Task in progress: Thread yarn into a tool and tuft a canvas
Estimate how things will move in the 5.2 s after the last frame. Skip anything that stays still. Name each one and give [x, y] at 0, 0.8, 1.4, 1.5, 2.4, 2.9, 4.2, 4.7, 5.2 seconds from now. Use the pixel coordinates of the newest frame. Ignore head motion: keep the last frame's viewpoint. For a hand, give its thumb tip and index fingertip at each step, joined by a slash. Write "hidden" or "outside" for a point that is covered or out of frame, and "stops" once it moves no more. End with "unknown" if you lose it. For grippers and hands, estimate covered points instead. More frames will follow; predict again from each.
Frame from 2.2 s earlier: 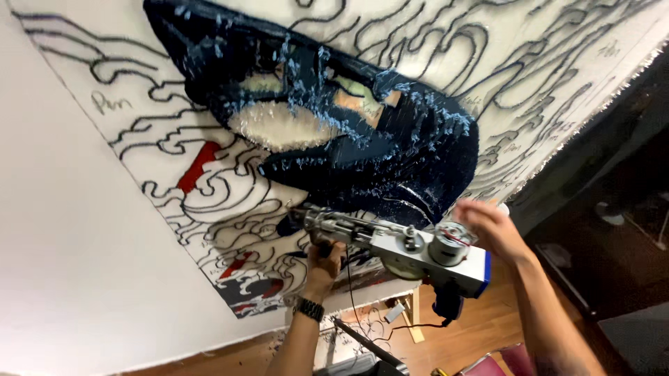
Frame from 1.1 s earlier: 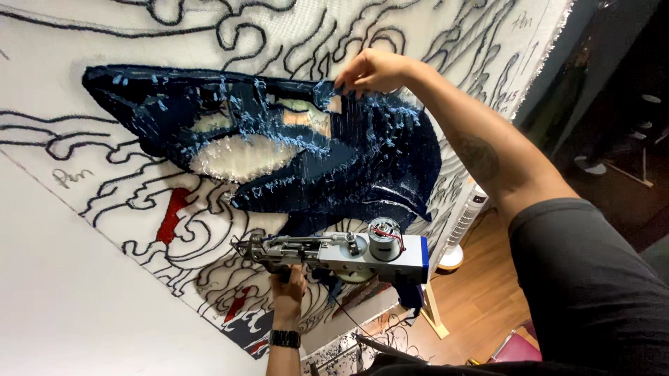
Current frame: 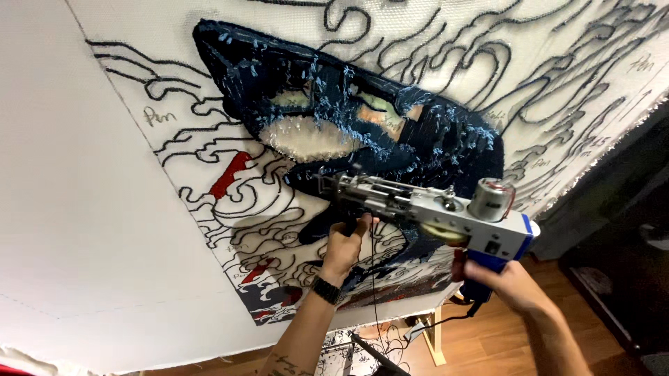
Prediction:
white and blue tufting gun: [444, 214] [504, 232] [519, 232] [519, 232] [588, 167] [523, 238] [492, 246] [483, 248] [503, 215]
left hand: [368, 216]/[377, 220] [423, 226]/[423, 224] [436, 227]/[435, 226] [436, 227]/[436, 226] [476, 167]/[476, 164] [450, 242]/[450, 237] [432, 250]/[430, 243] [425, 245]/[425, 236] [433, 211]/[434, 207]
right hand: [469, 273]/[457, 257] [506, 271]/[510, 277] [521, 274]/[517, 278] [522, 274]/[518, 279] [583, 224]/[572, 222] [537, 281]/[532, 279] [502, 286]/[510, 302] [494, 293]/[498, 300] [510, 267]/[503, 260]

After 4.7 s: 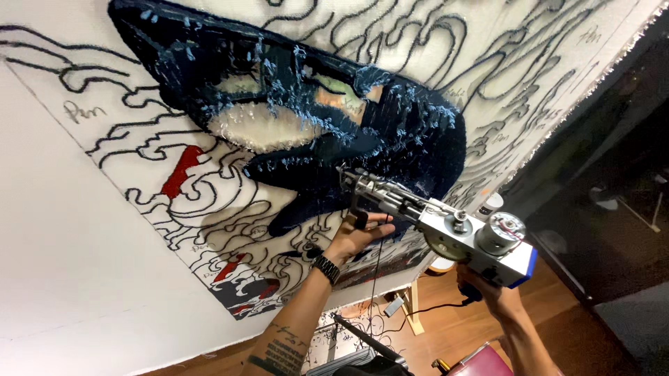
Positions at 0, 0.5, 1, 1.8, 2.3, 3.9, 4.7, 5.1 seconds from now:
white and blue tufting gun: [447, 225] [464, 191] [472, 180] [466, 187] [465, 184] [468, 177] [426, 154] [420, 163]
left hand: [392, 227]/[392, 217] [397, 192]/[399, 188] [405, 176]/[402, 177] [389, 179]/[398, 174] [395, 175]/[392, 173] [401, 169]/[397, 168] [369, 148]/[360, 149] [368, 142]/[360, 155]
right hand: [459, 267]/[463, 273] [473, 241]/[466, 235] [485, 232]/[495, 232] [484, 240]/[495, 216] [482, 238]/[490, 229] [477, 230]/[486, 230] [448, 206]/[455, 196] [450, 218]/[458, 209]

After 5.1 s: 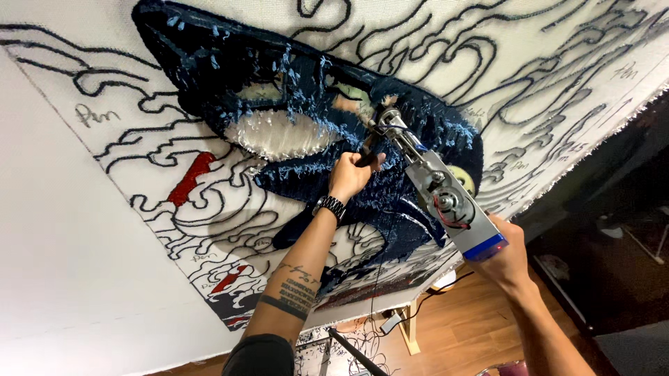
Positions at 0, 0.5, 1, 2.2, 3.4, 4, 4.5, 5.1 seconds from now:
white and blue tufting gun: [439, 186] [431, 185] [431, 182] [428, 174] [424, 175] [414, 171] [413, 169] [412, 163]
left hand: [387, 160]/[376, 173] [377, 157]/[374, 168] [377, 154]/[368, 166] [359, 152]/[354, 162] [362, 141]/[353, 152] [359, 133]/[354, 149] [359, 134]/[348, 144] [357, 129]/[354, 144]
right hand: [468, 246]/[477, 237] [458, 242]/[469, 227] [460, 246]/[471, 229] [436, 229]/[450, 233] [457, 234]/[461, 190] [446, 229]/[447, 191] stops

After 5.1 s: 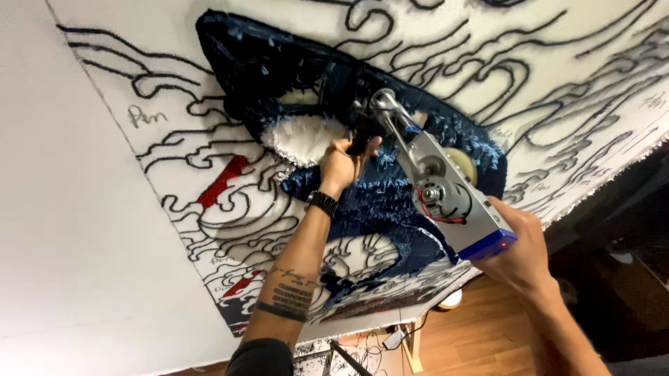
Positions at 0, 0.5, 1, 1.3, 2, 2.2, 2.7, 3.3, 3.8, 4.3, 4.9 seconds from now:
white and blue tufting gun: [434, 180] [440, 184] [536, 217] [551, 227] [525, 248] [493, 244] [450, 253] [425, 303] [418, 336] [394, 336] outside
left hand: [380, 144]/[374, 158] [361, 147]/[374, 148] [451, 200]/[458, 200] [464, 214]/[475, 206] [427, 225]/[418, 245] [385, 231]/[382, 237] [377, 251]/[373, 273] [363, 290]/[364, 300] [357, 315]/[350, 330] [337, 324]/[337, 338] outside/[391, 375]
right hand: [465, 251]/[470, 212] [461, 243]/[479, 242] [533, 287]/[529, 276] [549, 295]/[547, 279] [523, 328]/[518, 322] [517, 324]/[512, 320] [486, 301]/[485, 300] [498, 320]/[501, 328] [514, 355]/[526, 365] outside outside

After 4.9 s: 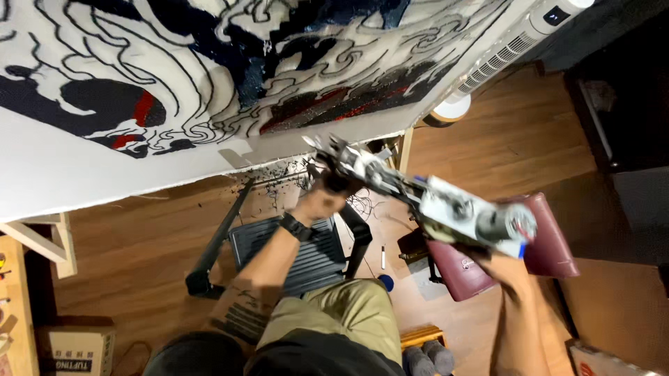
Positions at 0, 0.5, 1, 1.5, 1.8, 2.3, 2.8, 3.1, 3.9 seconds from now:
white and blue tufting gun: [439, 206] [383, 244] [359, 251] [367, 259] [390, 262] stops
left hand: [357, 182]/[358, 177] [336, 214]/[333, 222] [317, 213]/[309, 222] [327, 213]/[318, 218] [328, 201]/[317, 193] [328, 196]/[323, 181] [343, 211]/[331, 199] [382, 277]/[385, 271] [417, 337]/[415, 332]
right hand: [467, 242]/[457, 226] [405, 305]/[415, 285] [368, 299]/[368, 297] [361, 292]/[368, 291] [399, 295]/[400, 289] [508, 262]/[500, 260] [521, 253]/[523, 238] [491, 289]/[495, 275] outside/[450, 375]

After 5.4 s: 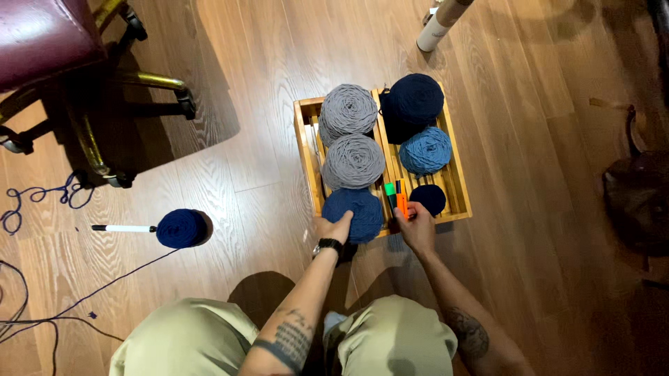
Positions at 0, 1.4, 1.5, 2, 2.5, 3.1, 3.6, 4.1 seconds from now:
large dark blue yarn ball: [352, 214] [292, 201] [248, 211] outside hidden hidden hidden hidden
small orange yarn snips: [401, 203] [352, 280] [348, 286] [348, 286] [348, 286] [348, 286] hidden hidden
left hand: [355, 214]/[327, 218] [294, 193]/[301, 184] [271, 203]/[276, 186] [186, 323]/[187, 235] [76, 322]/[88, 223] outside unknown
right hand: [394, 210]/[403, 208] [373, 217]/[367, 234] [388, 206]/[379, 224] [301, 102]/[291, 147] outside outside [359, 70]/[384, 100] unknown

